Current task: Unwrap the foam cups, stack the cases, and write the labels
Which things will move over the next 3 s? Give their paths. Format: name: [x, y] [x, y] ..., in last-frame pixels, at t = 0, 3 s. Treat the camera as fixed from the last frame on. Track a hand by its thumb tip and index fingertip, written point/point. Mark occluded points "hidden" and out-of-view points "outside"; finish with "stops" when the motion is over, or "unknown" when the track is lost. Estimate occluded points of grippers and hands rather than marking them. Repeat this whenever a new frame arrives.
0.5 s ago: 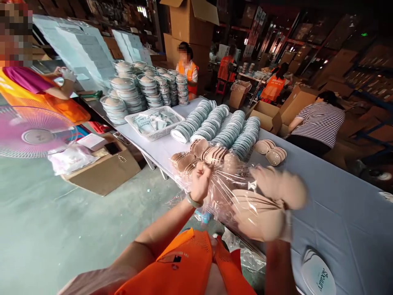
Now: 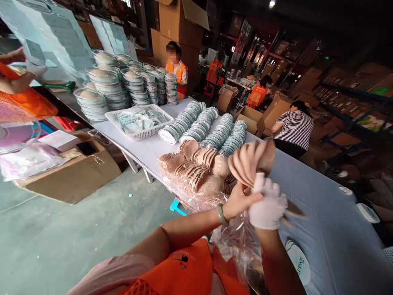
stack of beige foam cups: [257, 174] [256, 157]
left hand: [263, 198]/[259, 182] [134, 168]/[145, 165]
right hand: [259, 181]/[260, 173] [177, 160]/[173, 154]

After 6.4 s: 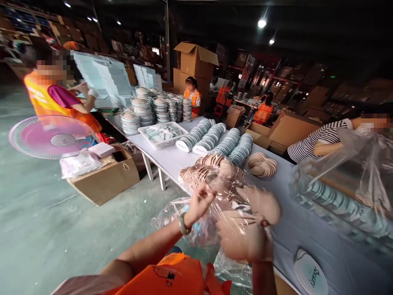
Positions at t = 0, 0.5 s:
stack of beige foam cups: [264, 203] [301, 180]
clear plastic bag: [226, 213] [204, 234]
left hand: [217, 192]/[211, 196] [223, 224]/[236, 199]

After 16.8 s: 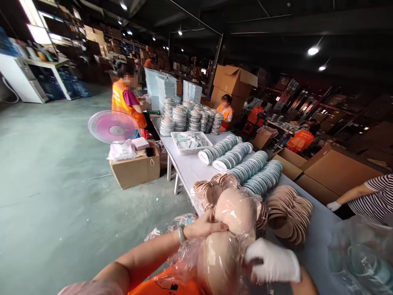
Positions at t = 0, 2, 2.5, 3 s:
stack of beige foam cups: [228, 234] [227, 226] [242, 220] [259, 214]
clear plastic bag: [225, 239] [224, 229] [208, 206] hidden
left hand: [228, 228]/[230, 222] [228, 221]/[219, 208] [210, 203]/[208, 187] unknown

